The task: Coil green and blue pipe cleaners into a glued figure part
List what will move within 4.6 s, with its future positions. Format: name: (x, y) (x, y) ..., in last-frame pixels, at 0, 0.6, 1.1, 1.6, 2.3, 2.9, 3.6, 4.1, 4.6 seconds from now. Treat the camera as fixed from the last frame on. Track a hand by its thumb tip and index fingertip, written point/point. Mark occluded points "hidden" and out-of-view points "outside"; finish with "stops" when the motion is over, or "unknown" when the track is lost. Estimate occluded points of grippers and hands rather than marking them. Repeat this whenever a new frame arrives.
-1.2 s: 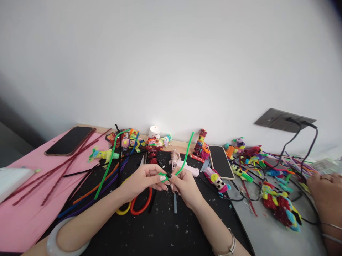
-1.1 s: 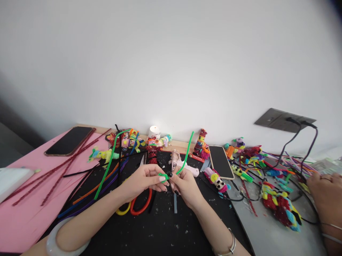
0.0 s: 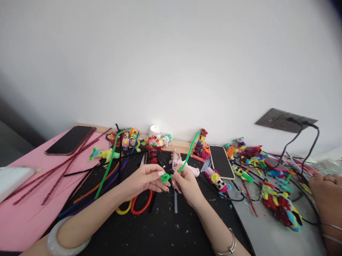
green pipe cleaner: (182, 168) (180, 169) (180, 171) (182, 171) (184, 170) (181, 171) (180, 176) (180, 174) (181, 173)
left hand: (165, 173)/(165, 176) (164, 180)/(163, 184) (162, 175)/(164, 177) (162, 173)/(163, 174) (163, 171)/(163, 172) (165, 174)/(161, 183) (168, 188)/(164, 194) (166, 179)/(160, 188) (166, 177)/(162, 187)
right hand: (172, 170)/(175, 176) (167, 176)/(171, 181) (170, 173)/(174, 178) (173, 170)/(177, 176) (174, 170)/(179, 176) (173, 172)/(177, 177) (169, 184)/(174, 190) (169, 178)/(174, 188) (171, 176)/(175, 187)

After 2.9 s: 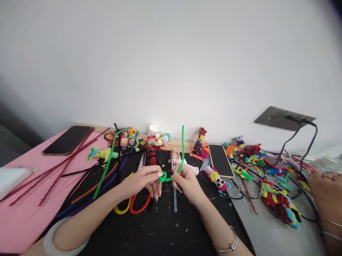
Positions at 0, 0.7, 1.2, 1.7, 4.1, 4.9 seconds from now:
green pipe cleaner: (180, 169) (178, 175) (179, 172) (180, 172) (160, 180) (160, 195)
left hand: (164, 173)/(160, 182) (167, 186)/(163, 193) (165, 178)/(159, 187) (165, 176)/(161, 186) (158, 165)/(157, 170) (160, 174)/(164, 177)
right hand: (172, 170)/(176, 176) (167, 182)/(173, 189) (168, 176)/(173, 186) (170, 174)/(174, 185) (167, 179)/(164, 192) (163, 176)/(163, 184)

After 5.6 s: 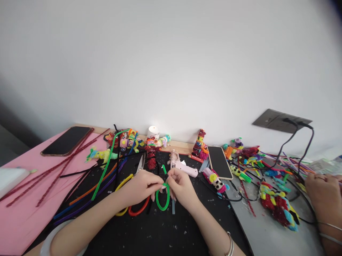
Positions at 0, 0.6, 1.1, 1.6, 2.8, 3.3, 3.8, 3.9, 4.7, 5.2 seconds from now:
green pipe cleaner: (162, 209) (168, 204) (167, 187) (165, 177) (175, 167) (178, 168) (179, 166) (179, 166) (178, 170) (179, 174)
left hand: (166, 185)/(163, 195) (168, 201)/(161, 211) (167, 193)/(160, 199) (167, 201)/(159, 207) (167, 186)/(169, 180) (168, 184)/(168, 177) (168, 189)/(169, 181) (168, 189)/(168, 182) (165, 178)/(168, 175) (164, 177)/(167, 177)
right hand: (165, 176)/(170, 180) (176, 166)/(177, 168) (179, 163)/(174, 167) (164, 183)/(170, 192) (171, 170)/(171, 181) (172, 169)/(172, 180) (174, 168)/(174, 180) (174, 168)/(174, 180) (171, 170)/(171, 180) (169, 175)/(168, 184)

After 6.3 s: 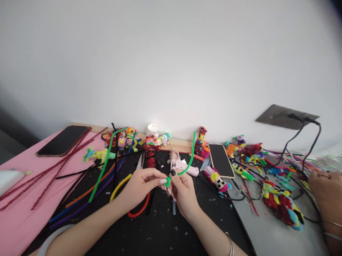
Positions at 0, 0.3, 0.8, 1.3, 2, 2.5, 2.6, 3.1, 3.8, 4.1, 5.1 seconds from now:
green pipe cleaner: (184, 171) (182, 171) (184, 172) (184, 172) (184, 172) (188, 181) (188, 180) (187, 178) (188, 180) (184, 178) (184, 178)
left hand: (165, 180)/(167, 181) (162, 177)/(166, 180) (163, 177)/(167, 181) (165, 181)/(168, 175) (166, 181)/(168, 177) (165, 179)/(167, 174) (165, 179)/(168, 174) (165, 177)/(167, 175) (165, 176)/(164, 177) stops
right hand: (171, 173)/(170, 181) (170, 173)/(169, 181) (169, 173)/(171, 182) (172, 172)/(172, 183) (172, 172)/(172, 182) (171, 175)/(170, 186) (171, 175)/(170, 186) (169, 174)/(169, 190) (173, 171)/(170, 183) (173, 170)/(167, 176) (166, 174)/(168, 181)

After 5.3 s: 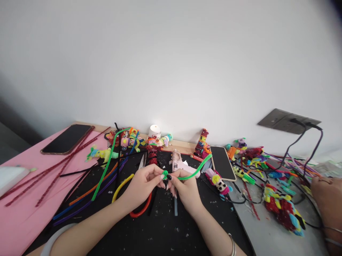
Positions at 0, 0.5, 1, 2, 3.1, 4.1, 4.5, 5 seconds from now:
green pipe cleaner: (187, 178) (185, 178) (182, 179) (187, 177) (187, 184) (188, 185) (188, 184) (186, 186)
left hand: (165, 175)/(165, 177) (165, 175)/(166, 178) (163, 176)/(153, 187) (166, 178)/(169, 173) (164, 175)/(166, 179) (164, 174)/(169, 176) (165, 172)/(166, 179) (164, 176)/(165, 184)

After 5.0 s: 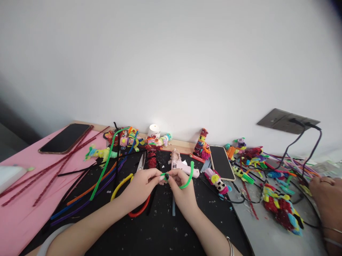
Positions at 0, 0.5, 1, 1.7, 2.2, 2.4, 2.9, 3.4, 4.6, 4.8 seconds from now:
green pipe cleaner: (185, 186) (181, 188) (185, 188) (187, 186) (169, 175) (168, 177) (161, 188) (163, 188) (167, 211) (165, 214)
left hand: (163, 176)/(164, 184) (164, 179)/(163, 188) (167, 181)/(167, 187) (167, 178)/(165, 186) (157, 163)/(156, 169) (156, 162)/(155, 169) (156, 167)/(158, 172) (157, 167)/(160, 172) (164, 187)/(165, 194) (166, 191)/(167, 200)
right hand: (169, 177)/(167, 176) (168, 177)/(169, 185) (171, 175)/(173, 188) (171, 173)/(173, 185) (179, 170)/(175, 174) (183, 170)/(175, 177) (171, 173)/(162, 185) (173, 170)/(167, 178) (166, 178)/(167, 182) (172, 172)/(173, 176)

